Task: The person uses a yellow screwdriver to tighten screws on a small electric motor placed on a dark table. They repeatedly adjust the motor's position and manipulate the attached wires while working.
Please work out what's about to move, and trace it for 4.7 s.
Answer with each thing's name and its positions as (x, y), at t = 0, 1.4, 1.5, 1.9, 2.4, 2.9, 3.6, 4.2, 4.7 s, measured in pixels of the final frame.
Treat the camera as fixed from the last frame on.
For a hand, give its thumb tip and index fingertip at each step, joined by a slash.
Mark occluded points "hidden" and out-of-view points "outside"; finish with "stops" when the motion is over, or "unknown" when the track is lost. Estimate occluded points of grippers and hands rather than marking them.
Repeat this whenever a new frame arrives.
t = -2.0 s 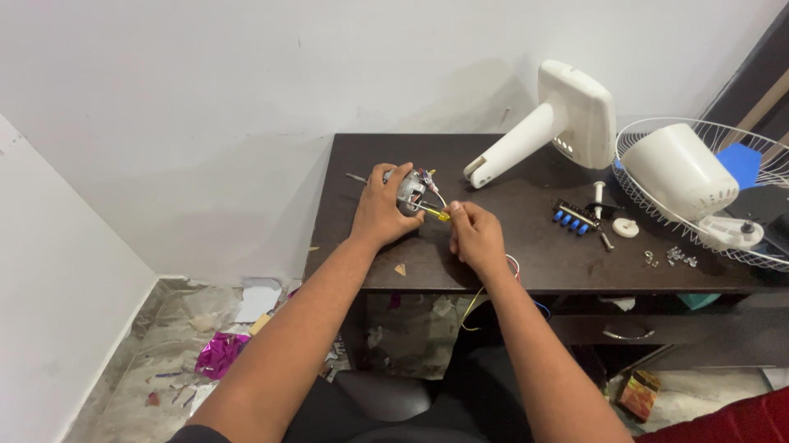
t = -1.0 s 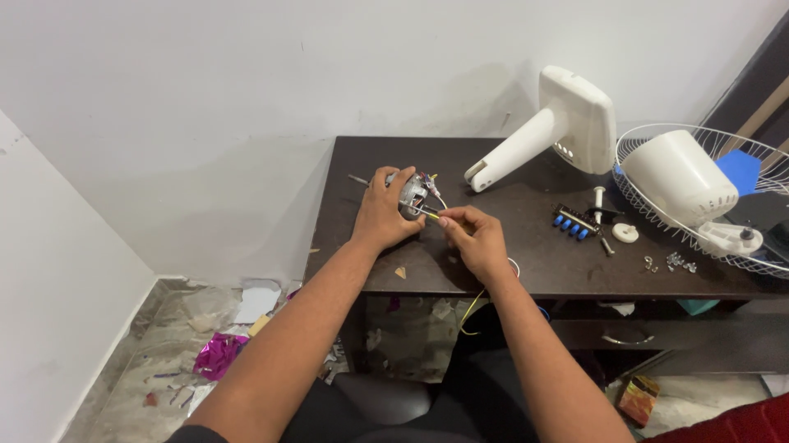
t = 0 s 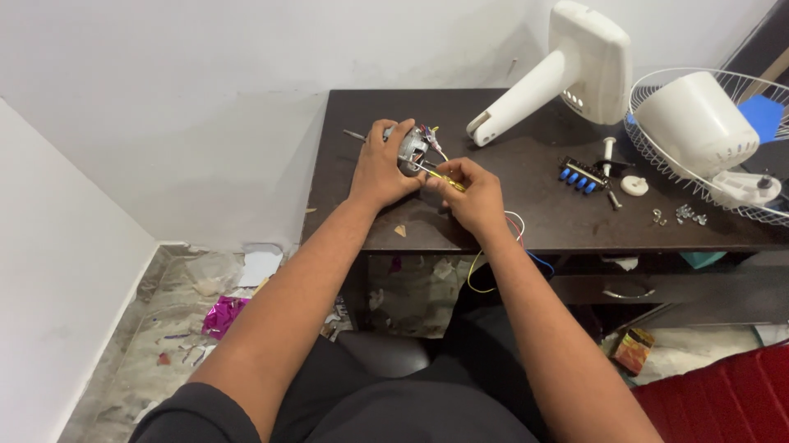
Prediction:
yellow screwdriver: (444, 178) (460, 164) (465, 167) (488, 179) stops
left hand: (422, 179)/(409, 123) (429, 187)/(383, 118) (425, 187)/(382, 119) (420, 183)/(390, 128) (415, 178)/(397, 125) stops
right hand: (433, 178)/(440, 175) (455, 152)/(457, 147) (435, 155)/(437, 156) (411, 167)/(421, 168) (415, 162)/(420, 156) (415, 161)/(422, 154) (420, 161)/(421, 155) (418, 166)/(432, 153) (418, 163)/(427, 157)

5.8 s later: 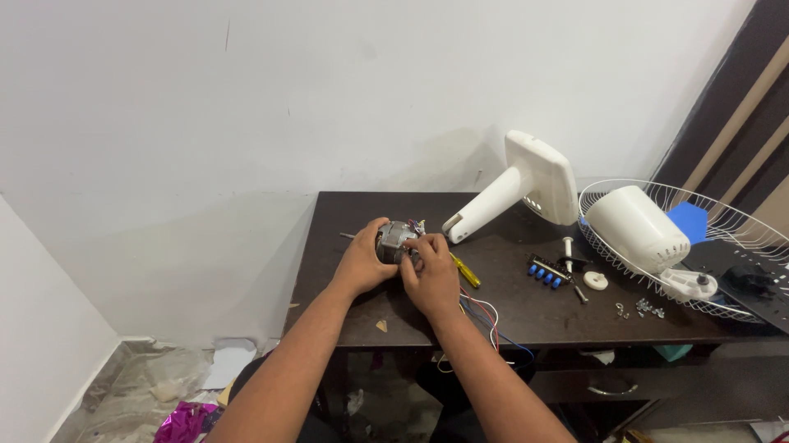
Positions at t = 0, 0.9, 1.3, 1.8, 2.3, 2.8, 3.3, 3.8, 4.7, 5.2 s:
right hand: (406, 259)/(407, 245) (403, 257)/(404, 245) (403, 259)/(405, 245) (403, 257)/(405, 251) (407, 253)/(411, 243) (406, 251)/(408, 244) (409, 254)/(410, 243) (411, 249)/(414, 244) (416, 248)/(418, 245) (419, 248)/(422, 244)

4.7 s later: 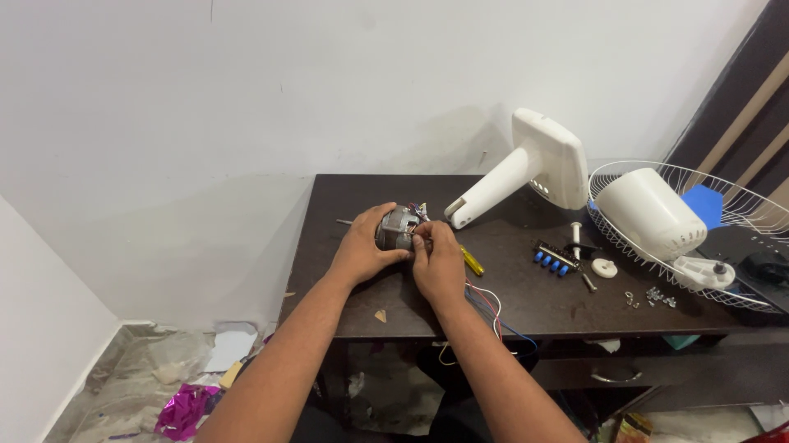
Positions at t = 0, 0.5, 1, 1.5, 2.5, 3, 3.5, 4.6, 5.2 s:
long thin motor screw: hidden hidden (431, 227) (489, 245) (629, 290) (611, 291) (594, 291) stops
left hand: (407, 258)/(392, 205) (408, 258)/(392, 205) (410, 258)/(390, 206) (414, 246)/(388, 204) (389, 235)/(384, 196) (380, 236)/(378, 190) (377, 238)/(382, 194) (388, 244)/(390, 196) (401, 241)/(397, 205)
right hand: (418, 237)/(420, 233) (420, 236)/(424, 232) (438, 227)/(441, 229) (434, 227)/(437, 232) (634, 300)/(638, 297) (616, 304)/(616, 294) (493, 239)/(497, 229) (406, 230)/(413, 218) (415, 239)/(401, 235)

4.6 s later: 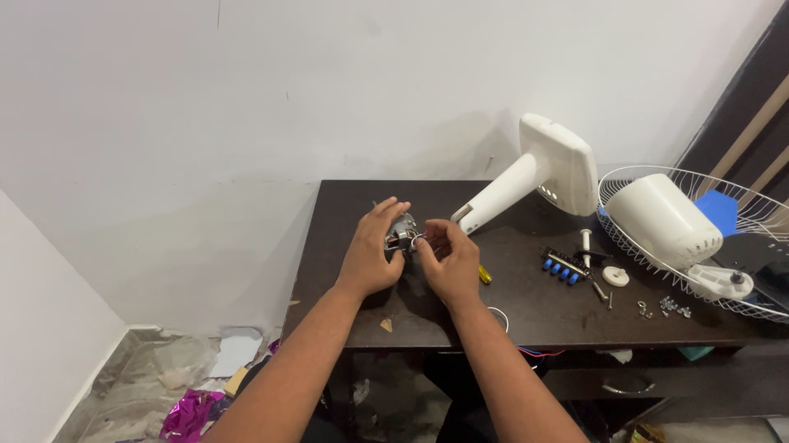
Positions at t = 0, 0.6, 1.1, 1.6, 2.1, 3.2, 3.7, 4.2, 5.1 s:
small metal electric motor with colored wires: (398, 235) (397, 238) (400, 243) (403, 245) (402, 246) (412, 260) (409, 251) (407, 252) (399, 244)
left hand: (400, 254)/(402, 205) (413, 251)/(408, 215) (401, 240)/(386, 199) (409, 243)/(422, 234) (412, 255)/(412, 251) (426, 285)/(430, 236) (417, 238)/(415, 222) (421, 266)/(424, 222) (390, 217)/(400, 215)
right hand: (418, 240)/(426, 228) (427, 249)/(413, 245) (406, 263)/(406, 269) (426, 250)/(416, 252) (425, 257)/(416, 260) (421, 257)/(434, 256) (397, 298)/(397, 304) (417, 237)/(424, 234) (358, 335)/(359, 315)

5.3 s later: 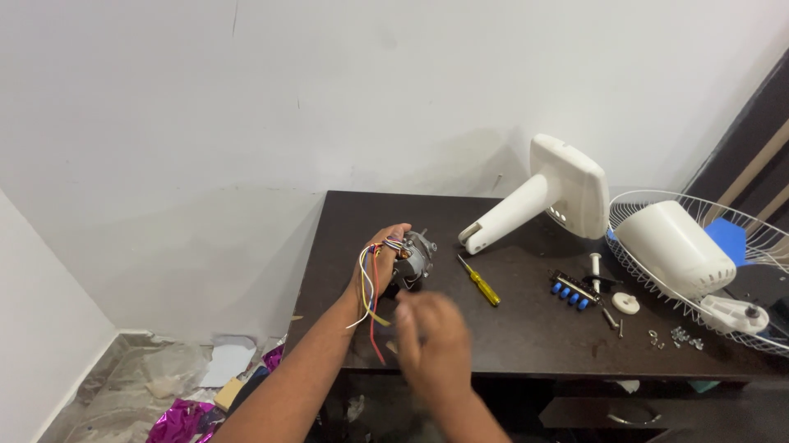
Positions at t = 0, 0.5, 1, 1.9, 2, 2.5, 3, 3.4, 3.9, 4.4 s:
small metal electric motor with colored wires: (411, 260) (414, 258) (419, 263) (417, 260) (416, 255) (414, 267) (425, 255) (421, 256) (423, 256) (432, 256)
left hand: (397, 228)/(407, 228) (411, 234)/(409, 224) (397, 227)/(405, 217) (340, 208)/(369, 236) (336, 209)/(366, 220) (338, 231)/(322, 217) (385, 234)/(339, 194) (391, 240)/(372, 209) (343, 212)/(364, 225) (433, 274)/(436, 256)
right hand: (402, 312)/(403, 298) (401, 273)/(427, 229) (410, 264)/(434, 232) (411, 263)/(435, 229) (412, 264)/(435, 230) (406, 274)/(435, 239) (417, 257)/(444, 230) (418, 258)/(445, 233) stops

